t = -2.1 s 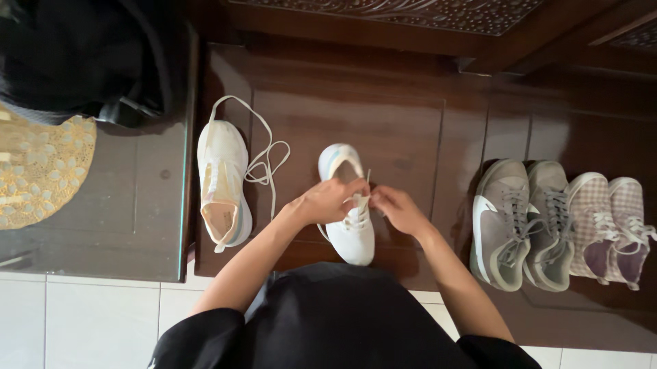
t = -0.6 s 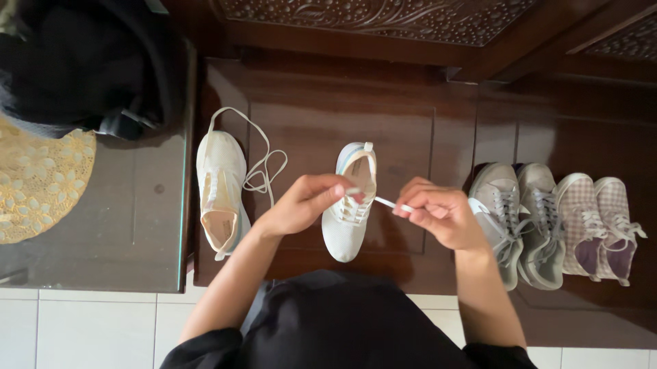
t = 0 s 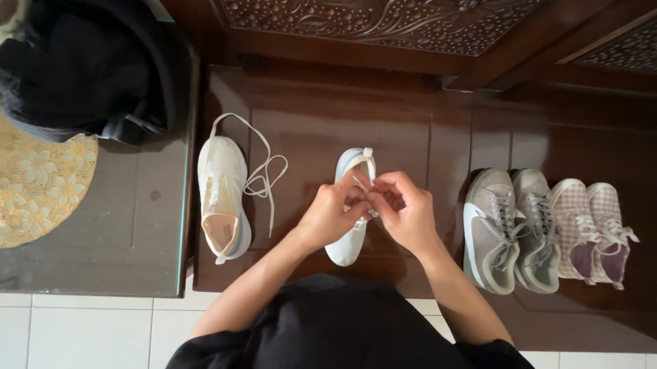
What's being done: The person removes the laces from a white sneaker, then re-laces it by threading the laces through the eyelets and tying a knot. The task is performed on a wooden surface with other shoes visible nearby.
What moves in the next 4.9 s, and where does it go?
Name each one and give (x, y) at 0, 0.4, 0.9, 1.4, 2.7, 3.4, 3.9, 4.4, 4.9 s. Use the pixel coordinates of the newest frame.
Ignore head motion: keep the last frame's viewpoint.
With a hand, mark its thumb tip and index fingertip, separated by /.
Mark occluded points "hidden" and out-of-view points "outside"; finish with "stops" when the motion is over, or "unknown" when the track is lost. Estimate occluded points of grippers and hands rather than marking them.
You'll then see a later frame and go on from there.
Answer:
left hand: (365, 206)/(365, 189) (354, 194)/(348, 180) (367, 218)/(364, 209) (283, 207)/(281, 204) (352, 211)/(352, 201) (351, 213)/(351, 206) (347, 211)/(355, 203) (357, 212)/(355, 209) (344, 200)/(343, 198)
right hand: (374, 193)/(378, 184) (369, 202)/(363, 191) (372, 201)/(367, 200) (417, 200)/(418, 198) (360, 221)/(360, 216) (358, 208)/(363, 203) (362, 211)/(363, 206) (368, 215)/(368, 213) (372, 222)/(376, 221)

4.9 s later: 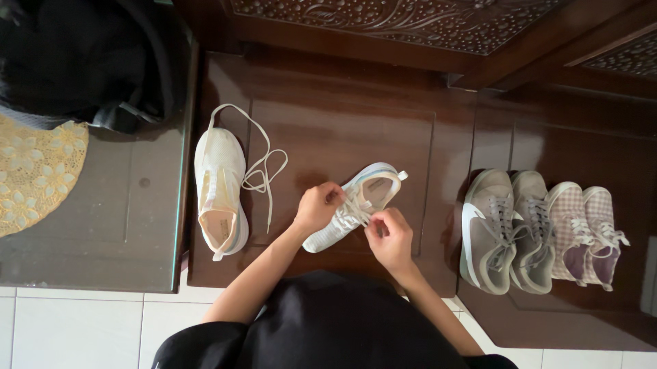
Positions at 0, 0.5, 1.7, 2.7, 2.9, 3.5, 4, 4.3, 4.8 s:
laced white sneaker: (352, 208) (350, 208) (446, 211) (445, 226) stops
left hand: (341, 198)/(340, 196) (335, 190)/(334, 185) (342, 209)/(343, 199) (310, 223)/(306, 193) (310, 227)/(305, 198) (306, 240)/(299, 209) (303, 254)/(292, 215) (300, 259)/(289, 220) (294, 258)/(285, 221)
right hand: (370, 221)/(374, 220) (380, 224)/(386, 216) (446, 228)/(452, 237) (345, 211)/(350, 185) (344, 214)/(347, 187) (333, 228)/(336, 197) (329, 240)/(333, 208) (324, 242)/(328, 211) (322, 245)/(326, 213)

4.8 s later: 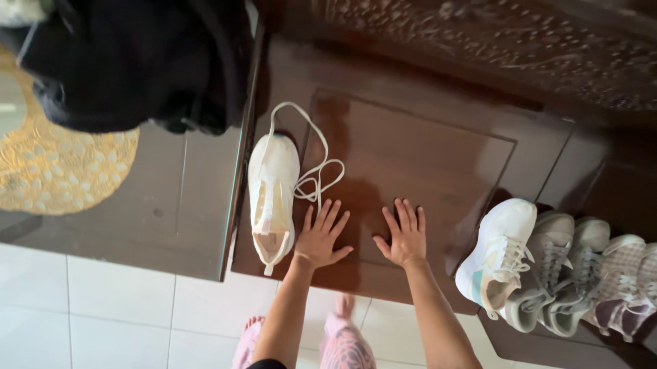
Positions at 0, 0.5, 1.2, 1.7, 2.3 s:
loose white shoelace: (317, 173) (326, 173) (305, 164) (333, 173) (344, 207)
left hand: (350, 249)/(345, 212) (351, 255)/(349, 221) (361, 252)/(357, 217) (353, 244)/(346, 211) (276, 207)/(280, 213)
right hand: (377, 238)/(386, 209) (340, 190)/(342, 176) (303, 161)/(304, 158) (385, 178)/(388, 177) (388, 208)/(392, 206)

